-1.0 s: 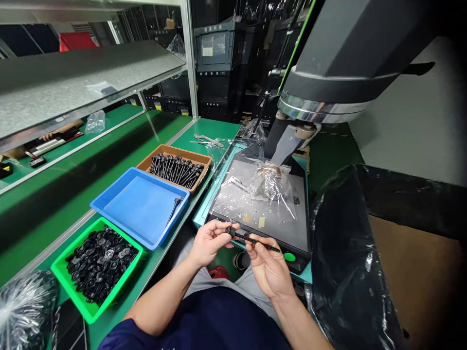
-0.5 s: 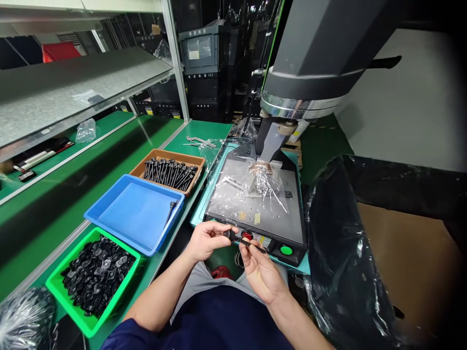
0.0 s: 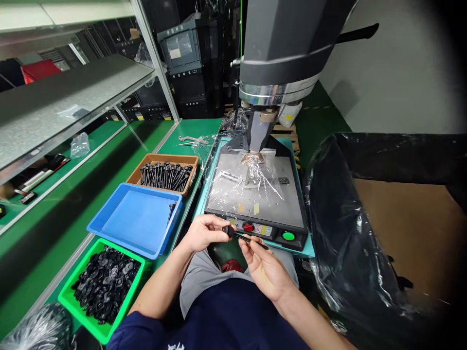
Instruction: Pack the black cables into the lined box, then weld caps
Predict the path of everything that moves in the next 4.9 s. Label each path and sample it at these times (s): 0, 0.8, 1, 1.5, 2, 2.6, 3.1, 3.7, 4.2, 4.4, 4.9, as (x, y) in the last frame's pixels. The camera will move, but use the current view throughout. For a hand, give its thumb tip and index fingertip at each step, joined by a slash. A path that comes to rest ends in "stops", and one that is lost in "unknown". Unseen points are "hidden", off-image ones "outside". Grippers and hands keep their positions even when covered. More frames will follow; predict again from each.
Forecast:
black cable with round head: (248, 238) (242, 236) (244, 235) (296, 219) hidden hidden hidden (249, 174) stops
small black cap: (228, 230) (237, 232) (239, 232) hidden hidden hidden hidden hidden hidden hidden hidden
clear plastic film: (252, 177) (252, 177) (252, 177) (252, 177) (254, 179) (252, 174) (249, 173) (248, 179) (247, 179) (247, 179) (239, 184)
left hand: (228, 239)/(227, 227) (240, 239)/(236, 230) (243, 236)/(240, 230) (270, 235)/(274, 228) (247, 206)/(250, 199) (252, 214)/(248, 197) (251, 211)/(248, 196) (251, 212)/(249, 199) (256, 222)/(254, 210) (256, 226)/(253, 214) (250, 240)/(252, 235)
right hand: (255, 242)/(256, 240) (245, 241)/(243, 245) (246, 240)/(241, 245) (294, 217)/(293, 215) (269, 198)/(267, 195) (260, 164)/(259, 154) unknown

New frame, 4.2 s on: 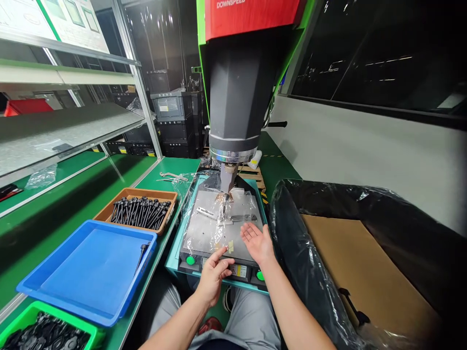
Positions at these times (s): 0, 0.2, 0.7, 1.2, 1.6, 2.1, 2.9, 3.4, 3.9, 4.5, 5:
black cable with round head: (221, 211) (221, 211) (221, 211) (221, 211) (221, 211) (221, 211) (221, 211) (221, 211) (225, 210) (239, 309) (193, 265)
clear plastic film: (221, 216) (221, 216) (215, 220) (215, 212) (215, 212) (215, 212) (207, 226) (211, 226) (216, 220) (218, 218) (220, 211)
left hand: (229, 260)/(227, 248) (229, 265)/(227, 252) (224, 282)/(226, 276) (186, 264)/(175, 253) (190, 259)/(182, 251) (188, 259)/(183, 249) (182, 258)/(177, 247) (187, 266)/(186, 259) (189, 259)/(188, 255) (194, 264)/(195, 267) (191, 283)/(194, 273)
right hand: (263, 224)/(251, 223) (249, 228)/(250, 226) (259, 237)/(260, 236) (260, 276)/(277, 262) (263, 275)/(276, 260) (262, 276)/(276, 259) (259, 267)/(259, 262) (206, 246)/(202, 237) (223, 196)/(224, 195) (225, 277)/(226, 279) (196, 249)/(196, 247)

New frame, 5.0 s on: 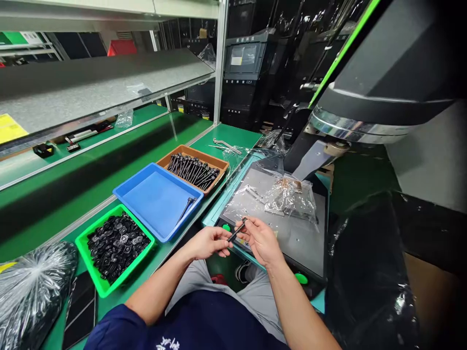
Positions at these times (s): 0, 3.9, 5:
black cable with round head: (236, 232) hidden (246, 266)
small black cap: hidden (220, 305) (244, 260)
left hand: (231, 245)/(233, 238) (215, 319)/(226, 313) (246, 265)/(248, 258)

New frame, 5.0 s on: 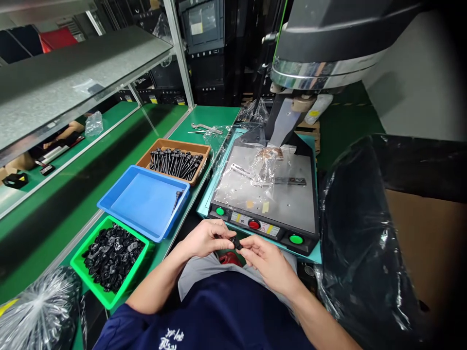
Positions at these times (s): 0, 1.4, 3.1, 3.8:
black cable with round head: (242, 245) (277, 258) (290, 218) (288, 215)
small black cap: (236, 241) (266, 229) (291, 198) (289, 195)
left hand: (236, 247)/(239, 239) (254, 233)/(258, 224) unknown
right hand: (241, 248)/(239, 246) (271, 230)/(265, 224) (293, 200)/(285, 192) (291, 197)/(284, 189)

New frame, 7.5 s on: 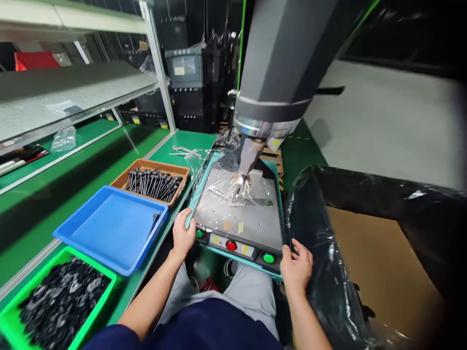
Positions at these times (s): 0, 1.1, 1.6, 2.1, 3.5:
black cable with round head: (237, 193) (237, 193) (237, 193) (237, 193) (261, 261)
clear plastic film: (239, 190) (239, 190) (228, 197) (222, 203) (229, 196)
left hand: (195, 221)/(195, 212) (192, 229)/(189, 222) (183, 226)/(180, 221) (183, 229)/(182, 220) (187, 237)/(182, 229)
right hand: (284, 245)/(290, 239) (270, 261)/(285, 250) (281, 252)/(282, 245) (240, 209)/(237, 207) (262, 237)/(261, 236)

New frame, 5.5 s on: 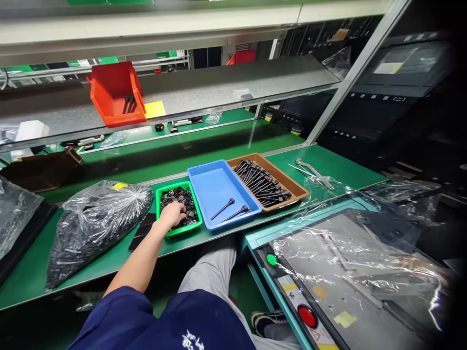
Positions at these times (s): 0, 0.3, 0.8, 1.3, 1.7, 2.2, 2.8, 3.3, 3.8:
clear plastic film: (358, 253) (358, 253) (358, 253) (358, 253) (358, 253) (358, 253) (358, 253) (366, 267) (364, 263)
black cable with round head: hidden hidden hidden hidden (306, 299) (307, 298) (313, 299) outside (371, 302)
small black cap: hidden hidden (184, 197) (282, 261) (299, 290) (303, 289) (311, 292) (356, 294) (404, 296)
left hand: (185, 215)/(184, 212) (185, 210)/(185, 209) (187, 199)/(187, 200) (281, 258)/(282, 256) (300, 287)/(301, 282) (302, 288)/(303, 284) (306, 297)/(316, 296) (282, 264)/(279, 258) (275, 254)/(274, 249)

